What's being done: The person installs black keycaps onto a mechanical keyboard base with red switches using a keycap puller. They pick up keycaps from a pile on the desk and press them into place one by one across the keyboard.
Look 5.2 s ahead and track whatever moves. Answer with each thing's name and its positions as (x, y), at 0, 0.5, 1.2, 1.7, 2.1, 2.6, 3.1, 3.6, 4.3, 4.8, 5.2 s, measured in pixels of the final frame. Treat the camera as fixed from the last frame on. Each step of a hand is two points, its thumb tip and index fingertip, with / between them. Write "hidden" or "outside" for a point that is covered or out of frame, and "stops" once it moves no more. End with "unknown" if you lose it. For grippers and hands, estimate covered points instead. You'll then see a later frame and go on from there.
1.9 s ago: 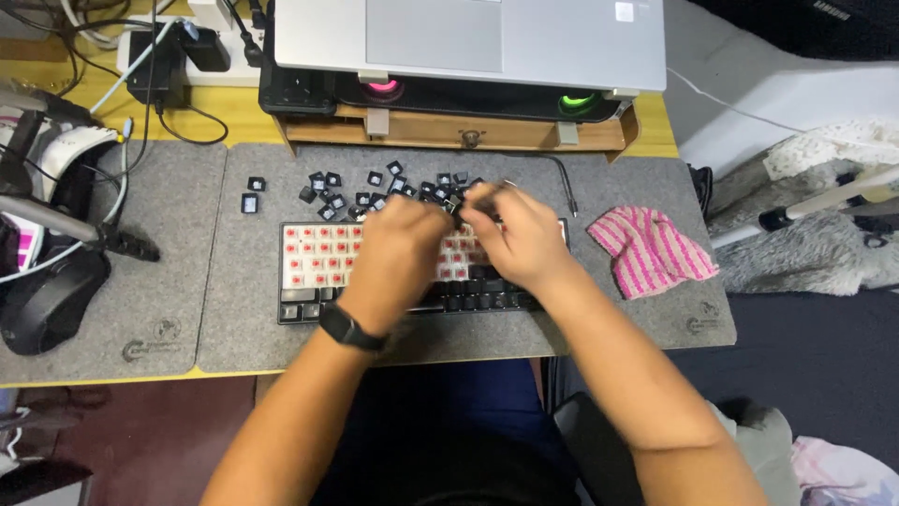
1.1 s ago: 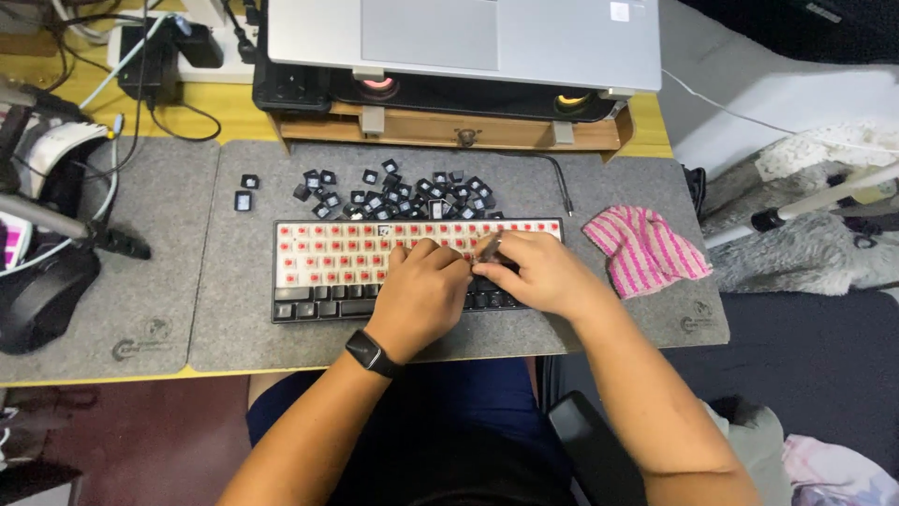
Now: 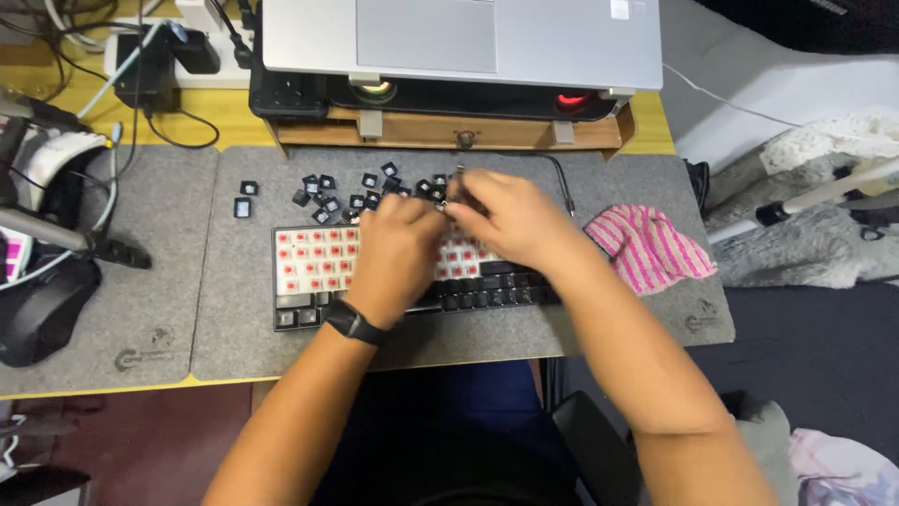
keycap puller: (458, 188) (504, 241) (527, 225) (515, 245) (505, 244) (521, 250) (520, 252) (521, 259) (521, 260) (545, 227) (497, 196)
left hand: (437, 230)/(442, 238) (484, 269)/(485, 273) (484, 282)/(493, 266) (483, 284)/(487, 280) (479, 277)/(483, 277) (479, 276)/(484, 278) (481, 274)/(487, 269) (481, 274)/(489, 276) (483, 268)/(495, 268) (488, 268)/(500, 258) (473, 240)/(473, 236)
right hand: (448, 203)/(462, 196) (508, 264)/(509, 254) (521, 231)/(504, 230) (498, 261)/(504, 253) (498, 264)/(508, 259) (506, 267)/(507, 254) (501, 262)/(503, 253) (507, 264)/(510, 258) (506, 264)/(509, 254) (534, 224)/(517, 228) (476, 197)/(473, 195)

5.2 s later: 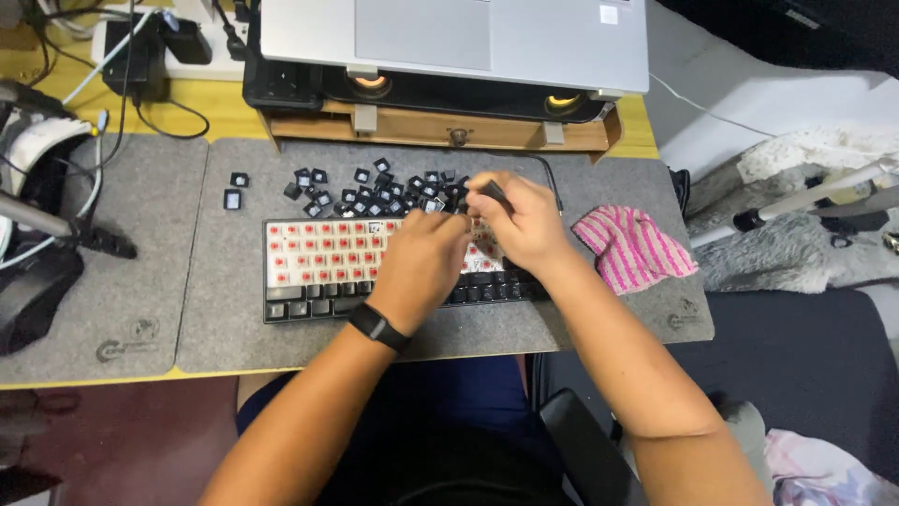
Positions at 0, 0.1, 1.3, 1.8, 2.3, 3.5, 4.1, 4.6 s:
keycap puller: (493, 193) (464, 186) (571, 270) (561, 287) (547, 282) (513, 193) (560, 260) (567, 283)
mechanical keyboard with red switches: (412, 264) (412, 264) (416, 292) stops
left hand: (468, 237)/(468, 233) (454, 231)/(454, 225) (449, 273)/(445, 245) (518, 318)/(524, 277) (514, 310)/(520, 288) (471, 238)/(475, 222) (522, 293)/(524, 298) (528, 308)/(524, 304)
right hand: (472, 193)/(470, 191) (444, 187)/(450, 184) (550, 286)/(554, 262) (533, 301)/(538, 286) (527, 293)/(523, 283) (492, 198)/(490, 199) (545, 284)/(550, 272) (551, 292)/(542, 279)

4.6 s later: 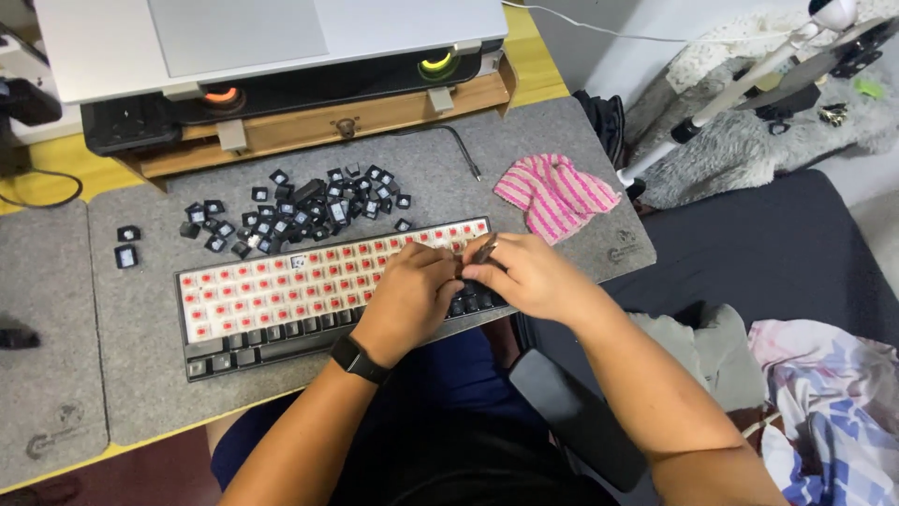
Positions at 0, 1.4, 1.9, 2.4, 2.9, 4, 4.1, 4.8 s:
keycap puller: (483, 252) (492, 255) (486, 248) (431, 177) (487, 204) (502, 243) (502, 243) (508, 254)
left hand: (461, 284)/(457, 281) (471, 276)/(469, 282) (475, 276)/(470, 276) (393, 230)/(400, 221) (477, 258)/(476, 259) (483, 277)/(480, 253) (488, 279)/(481, 251) (491, 272)/(483, 248)
right hand: (469, 265)/(459, 254) (482, 266)/(484, 262) (472, 260)/(472, 254) (410, 189)/(414, 186) (471, 225)/(499, 226) (488, 248)/(487, 247) (486, 250)/(484, 250) (492, 256)/(487, 254)

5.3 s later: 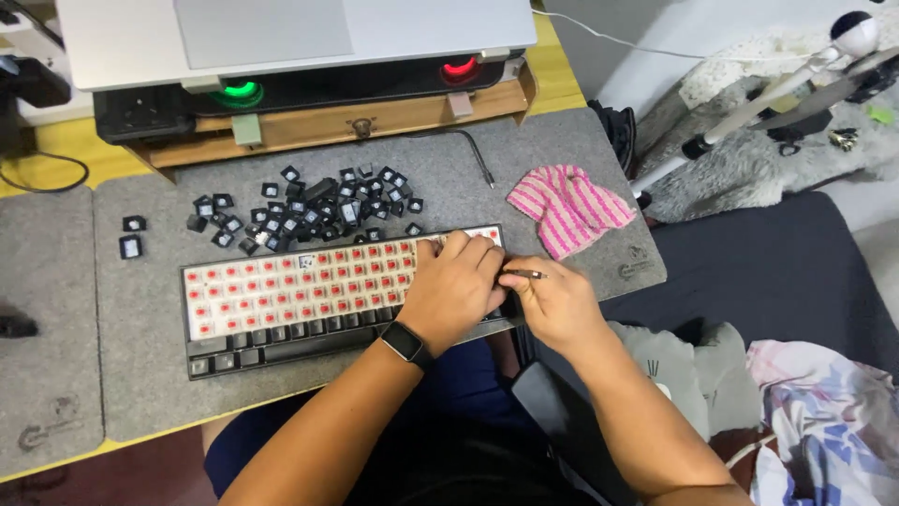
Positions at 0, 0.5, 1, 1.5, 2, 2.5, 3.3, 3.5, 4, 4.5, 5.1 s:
keycap puller: (521, 273) (503, 166) (444, 142) (411, 138) (412, 140) (413, 140) (536, 271) (529, 279) (517, 286) (520, 281) (511, 283)
wide black keycap: hidden (450, 211) (411, 211) (367, 197) (362, 194) (361, 183) hidden hidden hidden hidden hidden
left hand: (501, 284)/(497, 257) (479, 259)/(474, 247) (392, 206)/(403, 185) (347, 185)/(356, 177) (343, 172)/(369, 174) (347, 174)/(368, 166) (324, 364)/(316, 295) (345, 364)/(339, 311) (445, 334)/(451, 306) (488, 296)/(489, 303) (493, 301)/(495, 289)
right hand: (500, 273)/(500, 268) (486, 167)/(470, 185) (435, 142)/(425, 164) (394, 136)/(385, 155) (399, 138)/(385, 151) (392, 139)/(379, 148) (519, 287)/(512, 274) (511, 292)/(502, 278) (497, 299)/(488, 280) (509, 286)/(498, 280) (495, 290)/(495, 282)

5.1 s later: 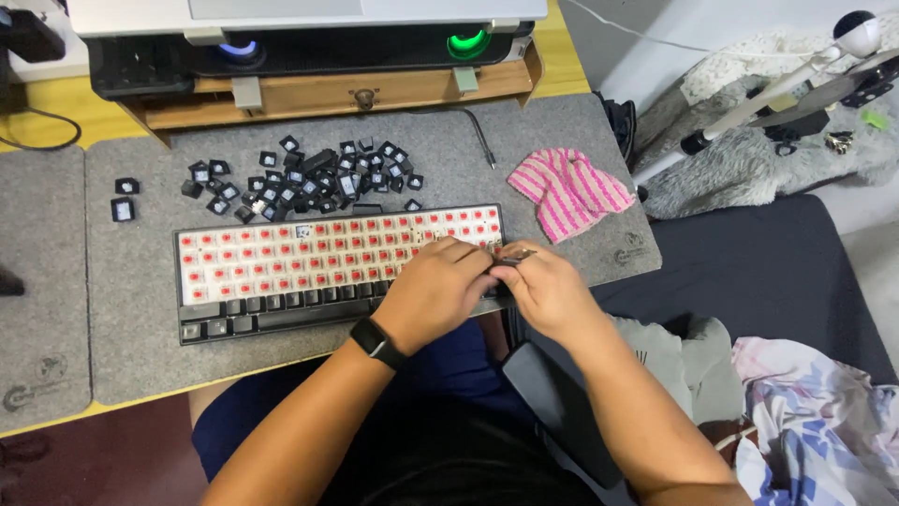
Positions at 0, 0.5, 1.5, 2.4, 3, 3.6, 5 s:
keycap puller: (508, 261) (453, 181) (421, 177) (495, 250) (493, 244) (484, 267) (453, 189)
left hand: (490, 278)/(492, 267) (425, 198)/(428, 203) (397, 217)/(401, 211) (465, 270)/(470, 268) (474, 262)/(473, 260) (469, 282)/(473, 268) (424, 211)/(429, 212)
right hand: (492, 268)/(493, 261) (437, 186)/(448, 190) (410, 183)/(410, 192) (486, 257)/(507, 268) (479, 245)/(504, 258) (470, 275)/(477, 271) (440, 191)/(451, 195)

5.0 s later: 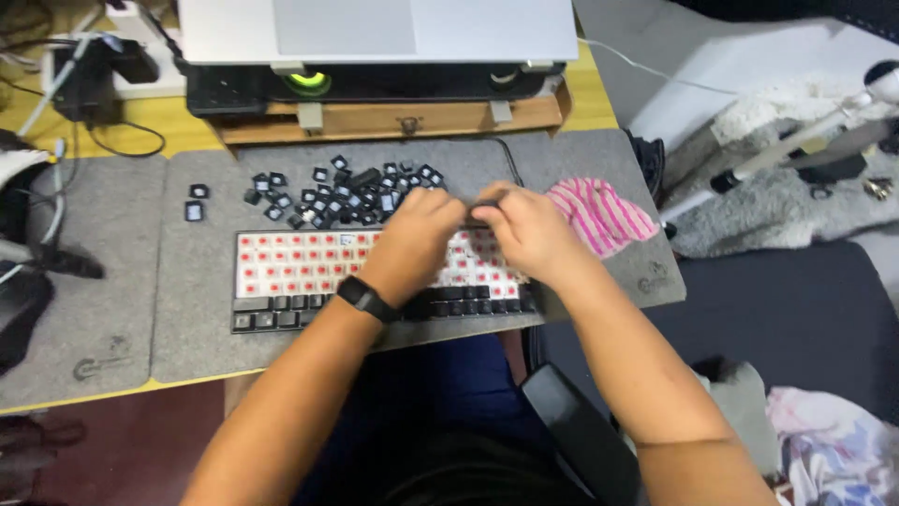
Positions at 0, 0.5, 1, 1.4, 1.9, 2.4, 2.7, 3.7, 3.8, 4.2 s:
keycap puller: (485, 207) (392, 161) (433, 179) (522, 258) (516, 273) (513, 267) (530, 271) (431, 150) (426, 152) (445, 154)
left hand: (456, 227)/(461, 228) (389, 211)/(379, 204) (397, 213)/(405, 209) (314, 279)/(318, 258) (260, 293)/(247, 277) stops
right hand: (473, 207)/(483, 212) (381, 176)/(373, 162) (412, 197)/(407, 183) (503, 271)/(502, 268) (507, 284)/(498, 277) (497, 277)/(496, 275) (513, 267)/(510, 272) (414, 152)/(417, 165) (409, 157)/(410, 163) (429, 157)/(428, 163)

